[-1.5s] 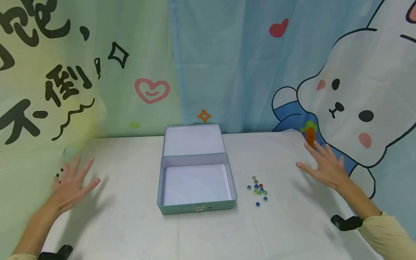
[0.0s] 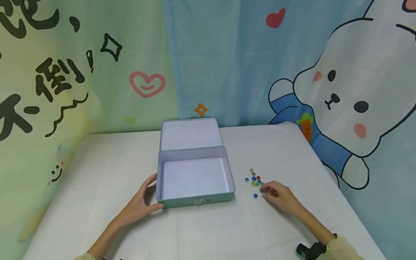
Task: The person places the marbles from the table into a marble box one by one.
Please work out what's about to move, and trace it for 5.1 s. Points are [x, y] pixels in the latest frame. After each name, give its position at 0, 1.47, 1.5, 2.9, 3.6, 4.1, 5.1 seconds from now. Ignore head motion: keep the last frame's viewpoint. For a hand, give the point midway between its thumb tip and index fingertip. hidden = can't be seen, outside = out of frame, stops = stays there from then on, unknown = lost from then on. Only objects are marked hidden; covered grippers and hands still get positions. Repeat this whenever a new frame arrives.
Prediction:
light blue glass marble: [262, 191] [252, 185] [251, 184] [175, 174] [169, 172] [177, 170] [177, 170]
right hand: [266, 190] [256, 185] [255, 183] [183, 174] [178, 174] [181, 172] [263, 182]

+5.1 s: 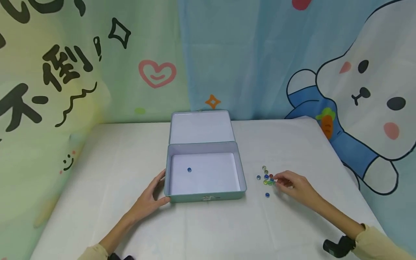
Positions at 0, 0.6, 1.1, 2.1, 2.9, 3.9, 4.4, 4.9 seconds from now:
dark blue glass marble: [267, 195] [266, 195] [266, 194] [266, 194] [261, 191] [223, 146] [190, 152] [184, 165]
right hand: [277, 181] [269, 194] [268, 194] [267, 194] [265, 191] [227, 147] [196, 154] [190, 166]

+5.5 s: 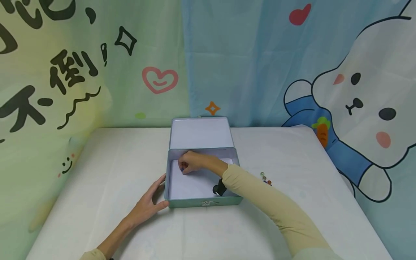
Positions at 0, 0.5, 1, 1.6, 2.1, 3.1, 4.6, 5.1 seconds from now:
teal glass marble: [273, 190] [273, 190] [273, 190] [273, 190] [273, 190] [273, 190] [242, 158] [198, 156]
right hand: [189, 171] [191, 168] [216, 154] [267, 154] [279, 183] [277, 190] [247, 158] [205, 156]

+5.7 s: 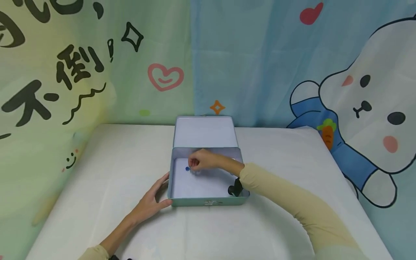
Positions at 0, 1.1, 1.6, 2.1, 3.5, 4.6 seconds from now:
teal glass marble: [192, 168] [223, 172] stops
green glass marble: [271, 191] [271, 191] [271, 191] [271, 191] [271, 191] [268, 182]
right hand: [198, 167] [214, 154] [273, 157] [277, 185] [273, 192] [271, 182]

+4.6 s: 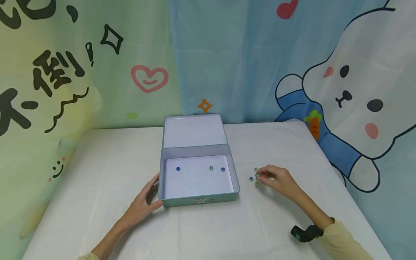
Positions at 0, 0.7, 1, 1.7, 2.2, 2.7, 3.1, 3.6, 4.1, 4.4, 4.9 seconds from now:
green glass marble: [257, 176] [232, 158] [213, 149] [184, 160] [186, 168] [187, 167] [208, 168] stops
right hand: [261, 176] [237, 157] [219, 150] [190, 162] [191, 167] [193, 167] [204, 155] [253, 152] [271, 170] [269, 175] [266, 176]

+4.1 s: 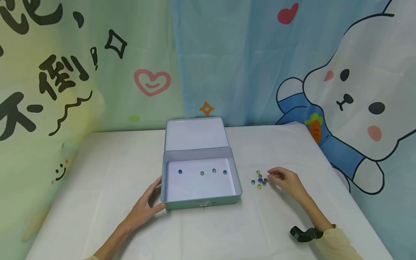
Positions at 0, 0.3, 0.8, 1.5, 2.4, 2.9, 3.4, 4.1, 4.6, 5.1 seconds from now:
red glass marble: [266, 180] [266, 180] [264, 180] [267, 177] [255, 160] [217, 145] [188, 151] [186, 170] stops
right hand: [272, 173] [271, 178] [268, 179] [270, 176] [258, 160] [223, 146] [194, 152] [192, 169] stops

